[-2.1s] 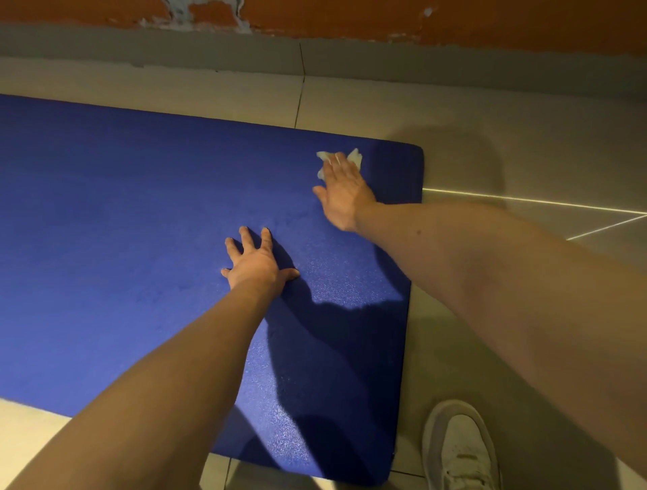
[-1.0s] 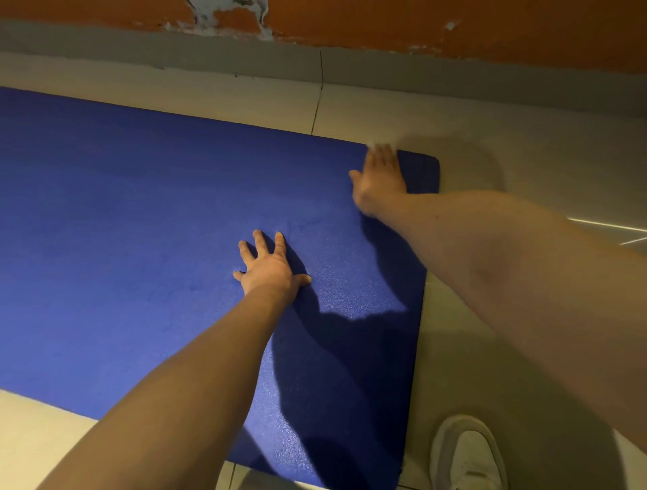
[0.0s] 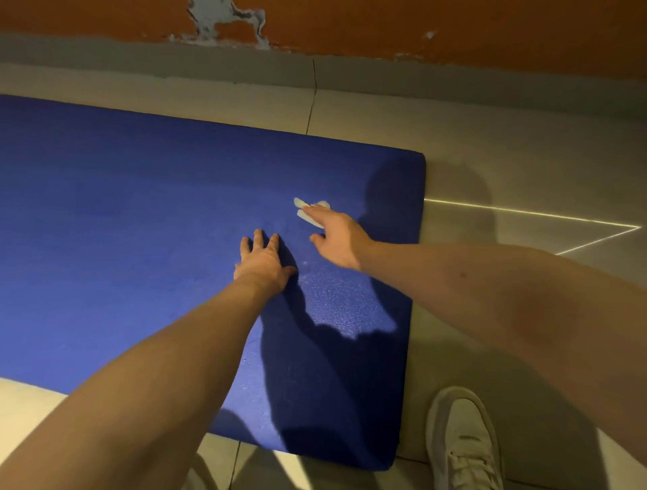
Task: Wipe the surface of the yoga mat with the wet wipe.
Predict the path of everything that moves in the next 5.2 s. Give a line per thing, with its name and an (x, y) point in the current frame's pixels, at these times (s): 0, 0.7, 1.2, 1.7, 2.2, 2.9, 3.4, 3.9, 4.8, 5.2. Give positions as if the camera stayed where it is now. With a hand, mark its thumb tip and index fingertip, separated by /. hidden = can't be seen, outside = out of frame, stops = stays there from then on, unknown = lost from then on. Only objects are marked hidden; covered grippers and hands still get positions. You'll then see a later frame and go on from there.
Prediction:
white wet wipe: (311, 211) (312, 261) (309, 276) (326, 200) (313, 205) (325, 144) (330, 131) (299, 140) (317, 177) (304, 190)
left hand: (293, 268)/(272, 233) (301, 271)/(292, 253) (292, 271)/(299, 267) (273, 238)/(263, 222) (275, 248)/(239, 207) (275, 247)/(239, 204) (276, 247)/(239, 203) (275, 248)/(239, 203) (247, 265)/(211, 227) (248, 264)/(212, 227)
right hand: (319, 236)/(303, 204) (318, 255)/(318, 240) (311, 281)/(300, 245) (338, 205)/(331, 196) (302, 238)/(302, 207) (301, 168)/(321, 145) (306, 149)/(328, 128) (288, 168)/(298, 139) (295, 204)/(316, 175) (297, 221)/(304, 189)

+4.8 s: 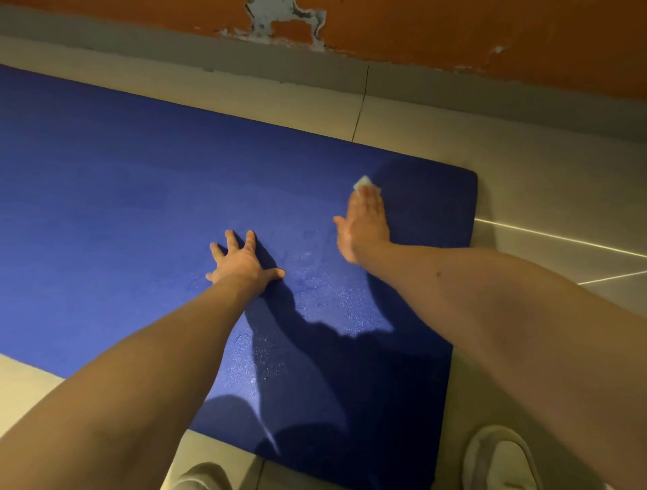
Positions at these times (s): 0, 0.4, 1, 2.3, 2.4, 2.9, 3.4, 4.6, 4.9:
white wet wipe: (365, 188) (351, 201) (307, 240) (302, 288) (338, 280) (275, 324) (338, 318) (309, 351) (324, 361)
left hand: (285, 273)/(250, 230) (285, 272)/(251, 230) (263, 289)/(239, 247) (254, 325)/(230, 273) (258, 334)/(231, 278) (248, 338)/(227, 286) (247, 350)/(227, 301) (246, 350)/(228, 304) (257, 360)/(250, 333)
right hand: (339, 214)/(363, 186) (340, 232)/(350, 199) (297, 274)/(305, 239) (286, 326)/(297, 285) (317, 318)/(333, 277) (261, 368)/(271, 323) (301, 357)/(332, 317) (309, 397)/(311, 351) (331, 381)/(320, 356)

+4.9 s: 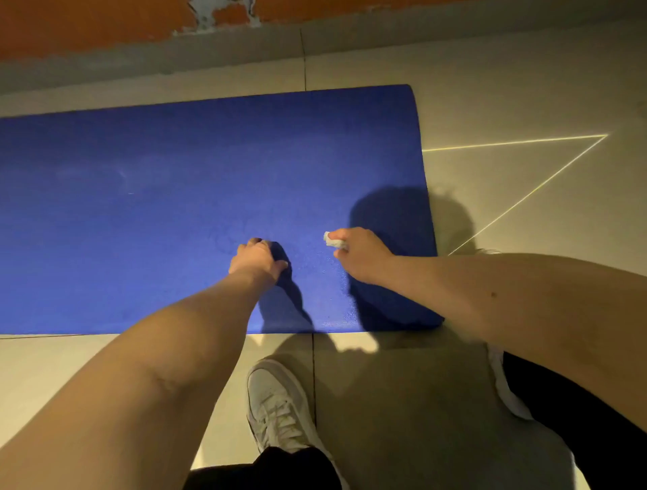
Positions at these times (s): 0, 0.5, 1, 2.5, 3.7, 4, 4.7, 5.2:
white wet wipe: (334, 240) (317, 234) (294, 234) (330, 261) (268, 294) (337, 284) (345, 307) (249, 308)
left hand: (282, 261)/(269, 248) (296, 248)/(301, 238) (278, 256)/(275, 245) (259, 306)/(236, 267) (251, 309)/(226, 269) (250, 309)/(226, 270) (234, 317)/(220, 275) (217, 312)/(199, 282)
right hand: (343, 251)/(329, 242) (314, 225)/(321, 223) (309, 238)/(293, 225) (312, 296)/(320, 260) (272, 329)/(268, 299) (330, 315)/(336, 279) (325, 343)/(343, 306) (252, 349)/(250, 313)

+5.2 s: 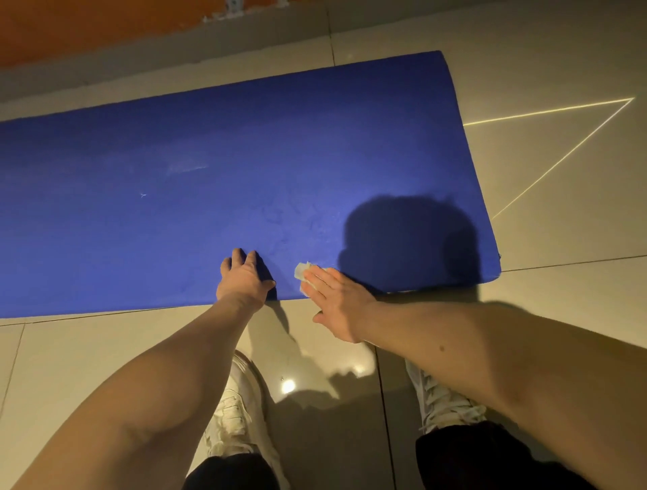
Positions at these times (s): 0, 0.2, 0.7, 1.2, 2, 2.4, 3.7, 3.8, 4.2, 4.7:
white wet wipe: (305, 273) (350, 238) (277, 273) (299, 234) (284, 231) (296, 202) (288, 176) (265, 192) (314, 137) (291, 144)
left hand: (272, 280)/(251, 253) (272, 281)/(241, 251) (257, 283)/(240, 250) (257, 282)/(241, 249) (260, 252)/(239, 226) (260, 253)/(240, 225) (259, 227)/(230, 190) (262, 227)/(233, 190) (261, 226)/(235, 190) (243, 198)/(222, 174)
right hand: (313, 311)/(306, 278) (340, 273)/(346, 238) (290, 305)/(279, 275) (302, 272)/(297, 241) (289, 267)/(285, 237) (289, 237)/(294, 205) (278, 211)/(284, 183) (270, 225)/(268, 199) (303, 161)/(315, 139) (288, 174)/(290, 144)

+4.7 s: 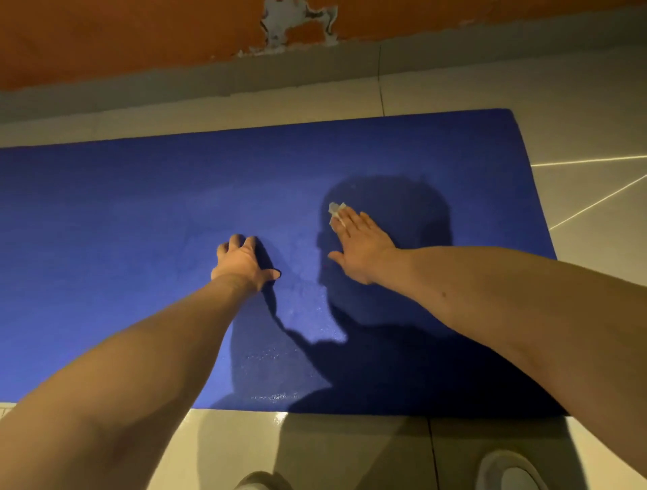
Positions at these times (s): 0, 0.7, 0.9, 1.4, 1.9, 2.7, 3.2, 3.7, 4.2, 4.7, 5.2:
white wet wipe: (338, 213) (355, 181) (333, 189) (350, 162) (350, 146) (299, 150) (314, 129) (317, 120) (319, 129) (281, 213) (305, 296)
left hand: (276, 274)/(252, 240) (284, 245)/(256, 218) (285, 244)/(254, 212) (285, 244)/(255, 210) (285, 245)/(256, 206) (288, 243)/(258, 201) (288, 243)/(258, 201) (288, 243)/(257, 201) (287, 243)/(256, 202) (276, 242)/(251, 221) (289, 293)/(290, 279)
right hand: (333, 249)/(335, 212) (339, 209)/(352, 182) (317, 220)/(330, 193) (331, 189)/(347, 164) (335, 170)/(348, 147) (287, 177)/(297, 152) (296, 149)/(311, 129) (298, 136)/(317, 116) (307, 146)/(318, 125) (288, 227)/(275, 212) (309, 290)/(305, 289)

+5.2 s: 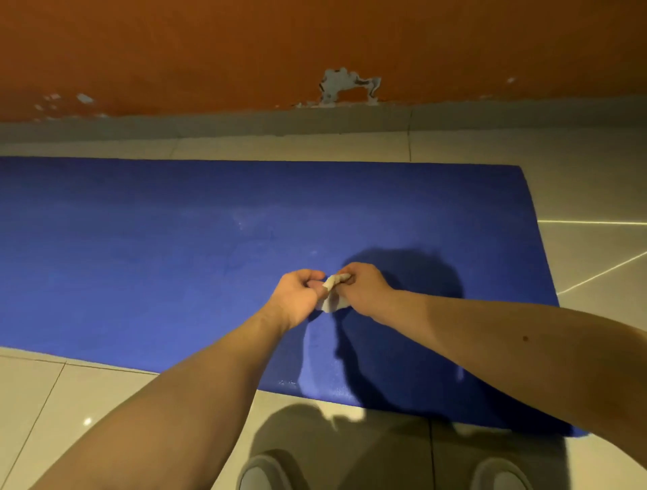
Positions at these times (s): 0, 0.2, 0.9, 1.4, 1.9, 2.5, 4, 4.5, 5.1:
white wet wipe: (334, 293) (331, 314) (305, 323) (291, 323) (324, 349) (320, 363) (230, 370) (285, 371) (300, 341)
left hand: (321, 287)/(322, 278) (318, 309)/(324, 310) (289, 319)/(297, 314) (257, 332)/(271, 330) (250, 370)/(252, 374) (243, 376)/(229, 341) (209, 360)/(211, 327) (207, 359)/(211, 327) (227, 362)/(213, 327)
right hand: (337, 289)/(334, 287) (343, 303)/(353, 303) (312, 306)/(302, 312) unknown

